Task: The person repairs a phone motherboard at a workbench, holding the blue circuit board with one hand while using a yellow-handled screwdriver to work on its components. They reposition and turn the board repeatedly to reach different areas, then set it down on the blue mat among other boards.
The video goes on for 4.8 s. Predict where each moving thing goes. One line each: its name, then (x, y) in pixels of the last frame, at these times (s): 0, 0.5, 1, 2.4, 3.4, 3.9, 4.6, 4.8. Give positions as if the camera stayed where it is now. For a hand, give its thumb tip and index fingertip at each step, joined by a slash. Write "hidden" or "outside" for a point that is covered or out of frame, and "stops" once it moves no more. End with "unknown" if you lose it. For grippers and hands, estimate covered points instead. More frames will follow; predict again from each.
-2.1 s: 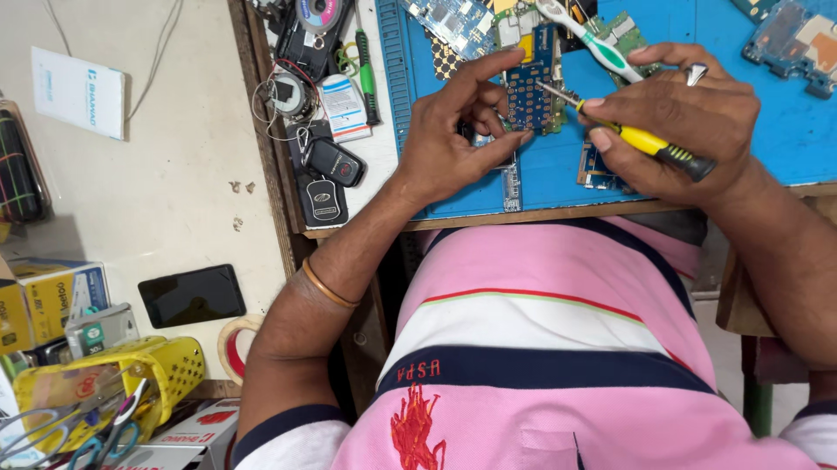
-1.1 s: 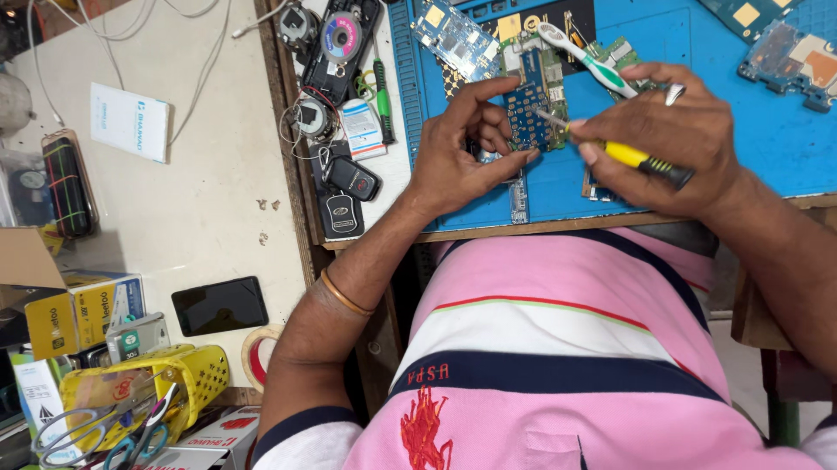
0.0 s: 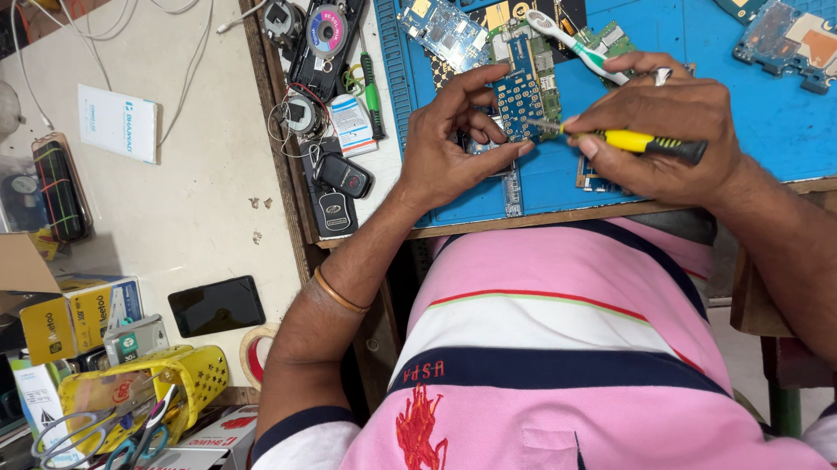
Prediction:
dark blue keypad phone motherboard: (519, 95) (516, 93) (519, 94) (533, 107) (532, 105) (531, 102) (530, 104) (514, 103)
yellow-handled screwdriver: (619, 138) (631, 132) (647, 109) (623, 121) (637, 130) (646, 119) (646, 102) (603, 137)
left hand: (525, 153)/(502, 69) (523, 150)/(497, 69) (523, 151)/(500, 69) (530, 171)/(520, 80) (529, 167)/(517, 77) (528, 166)/(516, 79) (527, 167)/(514, 79) (525, 157)/(496, 84)
right hand: (583, 141)/(579, 136) (591, 142)/(585, 135) (608, 112)/(600, 104) (589, 136)/(577, 110) (598, 152)/(589, 138) (608, 136)/(598, 124) (604, 118)/(593, 98) (572, 150)/(561, 129)

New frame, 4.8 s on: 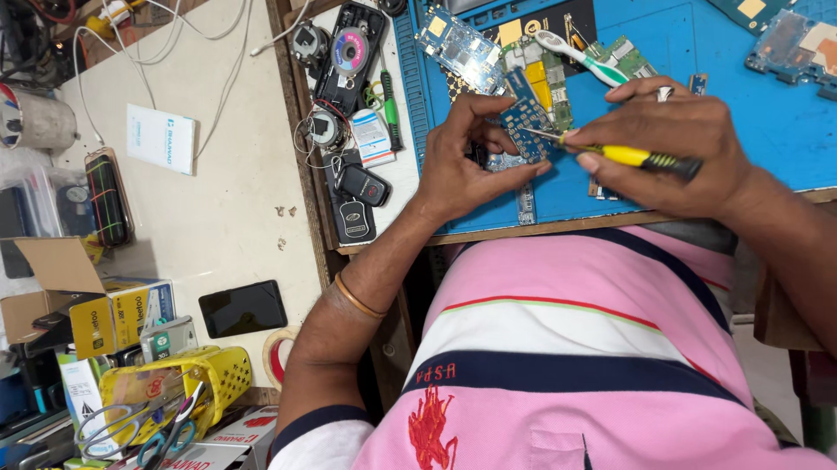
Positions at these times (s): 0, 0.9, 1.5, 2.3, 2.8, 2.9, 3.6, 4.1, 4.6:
yellow-handled screwdriver: (616, 153) (608, 158) (611, 153) (594, 169) (618, 162) (617, 161) (624, 178) (652, 154) (639, 154)
right hand: (586, 165)/(574, 145) (576, 159)/(567, 146) (582, 148)/(572, 136) (567, 169)/(553, 152) (583, 160)/(574, 149) (584, 155)/(576, 145) (590, 171)/(588, 174) (615, 153)/(608, 144) (605, 153)/(600, 147)

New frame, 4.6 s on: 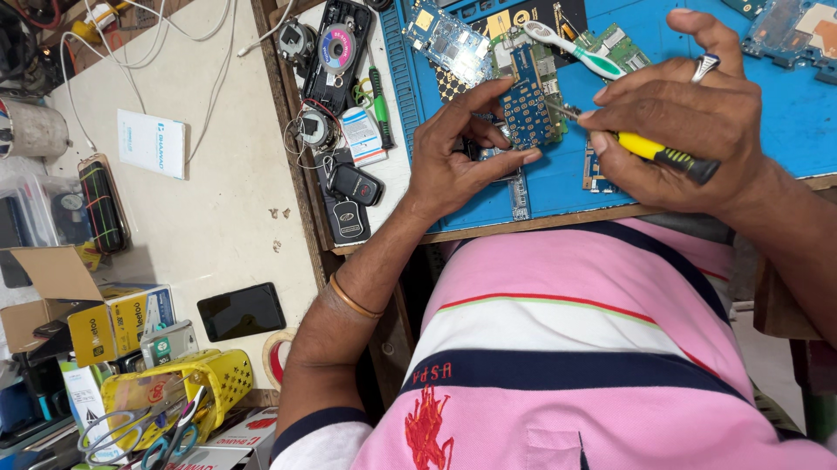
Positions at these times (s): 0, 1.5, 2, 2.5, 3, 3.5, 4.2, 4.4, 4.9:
dark blue keypad phone motherboard: (524, 102) (508, 100) (506, 122) (514, 98) (502, 91) (510, 94) (529, 111) stops
yellow-handled screwdriver: (633, 142) (603, 169) (581, 173) (584, 165) (593, 156) (600, 151) (603, 153) (603, 154) (610, 156)
left hand: (531, 163)/(507, 84) (521, 159)/(497, 71) (522, 174)/(515, 82) (494, 126)/(504, 101) (489, 122)/(492, 78) (494, 126)/(497, 81) stops
right hand: (599, 142)/(594, 137) (567, 173)/(555, 157) (557, 179)/(542, 163) (558, 172)/(544, 153) (565, 160)/(553, 139) (569, 154)/(558, 136) (571, 155)/(561, 139) (573, 155)/(564, 142) (576, 150)/(568, 142)

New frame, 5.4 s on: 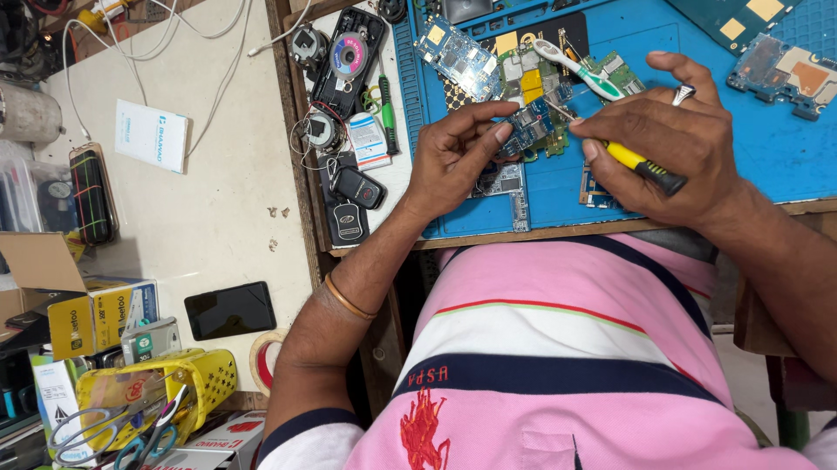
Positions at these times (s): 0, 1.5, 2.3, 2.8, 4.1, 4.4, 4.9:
dark blue keypad phone motherboard: (534, 119) (503, 89) (509, 97) (500, 104) (495, 111) (495, 115) (492, 117)
yellow-handled screwdriver: (619, 153) (613, 161) (609, 170) (692, 393) (598, 138) (594, 145) (603, 142)
left hand: (502, 133)/(513, 108) (497, 135)/(493, 77) (507, 147)/(501, 86) (499, 150)/(489, 87) (510, 158)/(484, 91) stops
right hand: (590, 146)/(581, 138) (580, 161)/(572, 145) (579, 171)/(572, 165) (677, 434)/(694, 405) (567, 145)/(555, 128) (566, 150)/(554, 137) (569, 147)/(558, 130)

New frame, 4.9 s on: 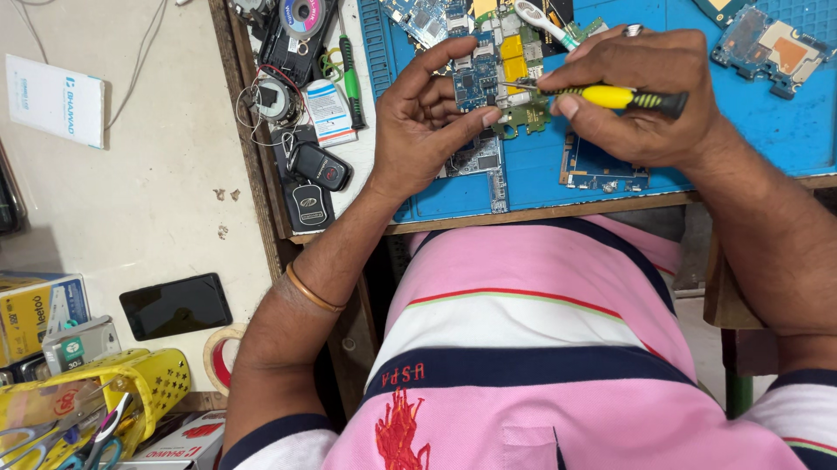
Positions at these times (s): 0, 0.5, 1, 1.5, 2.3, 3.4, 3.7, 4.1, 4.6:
dark blue keypad phone motherboard: (475, 69) (477, 66) (473, 65) (475, 66) (497, 83) (495, 108) (495, 111) (492, 110) (478, 95)
yellow-handled screwdriver: (598, 95) (608, 83) (602, 74) (587, 71) (584, 61) (547, 82) stops
left hand: (490, 118)/(468, 41) (493, 118)/(466, 41) (488, 114)/(443, 47) (490, 116)/(445, 45) (499, 135)/(483, 71) (483, 120)/(493, 124) (484, 121)/(496, 118) (483, 122)/(492, 120) (467, 105)/(475, 106)
right hand: (562, 101)/(550, 83) (573, 83)/(560, 63) (568, 71)/(557, 50) (554, 72)/(541, 49) (541, 76)/(537, 40) (509, 103)/(503, 41) (510, 105)/(501, 46) (509, 107)/(499, 50) (507, 106)/(505, 78)

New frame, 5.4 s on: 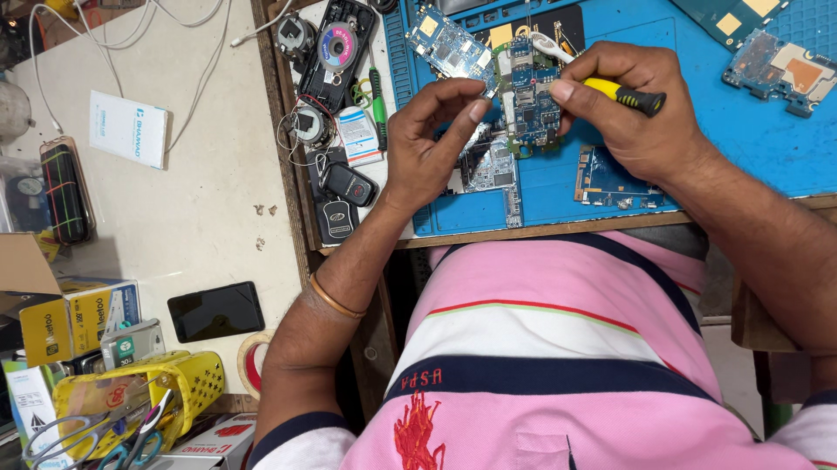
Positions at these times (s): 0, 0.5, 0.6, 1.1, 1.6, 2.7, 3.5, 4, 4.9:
dark blue keypad phone motherboard: (534, 97) (541, 90) (541, 88) (576, 60) (584, 55) (577, 62) (577, 64) (579, 63) (587, 60)
yellow-handled screwdriver: (595, 86) (605, 79) (607, 78) (648, 51) (657, 45) (650, 52) (649, 54) (650, 54) (661, 50)
light blue circuit board with gold square: (452, 50) (452, 50) (452, 50) (452, 50) (449, 43) (435, 29) (482, 49) (483, 61) (488, 66)
L-shaped circuit board with silver shields: (488, 170) (488, 169) (488, 168) (485, 149) (488, 147) (482, 143) (485, 157) (485, 156) (497, 139)
green circuit board with yellow patch: (510, 85) (510, 85) (510, 85) (510, 85) (541, 86) (540, 84) (540, 84) (555, 109) (564, 117)
left hand: (482, 114)/(483, 87) (506, 219)/(514, 128) (500, 214)/(507, 125) (497, 171)/(495, 123) (513, 172)/(523, 128) (465, 105)/(451, 73) (474, 111)/(461, 83) (439, 113)/(465, 68) (494, 185)/(493, 103)
right hand: (559, 90)/(554, 97) (570, 81)/(563, 91) (571, 80)/(565, 92) (608, 48)/(601, 60) (620, 40)/(613, 58) (611, 50)/(604, 63) (610, 51)/(602, 62) (612, 50)/(604, 60) (621, 44)/(611, 63)

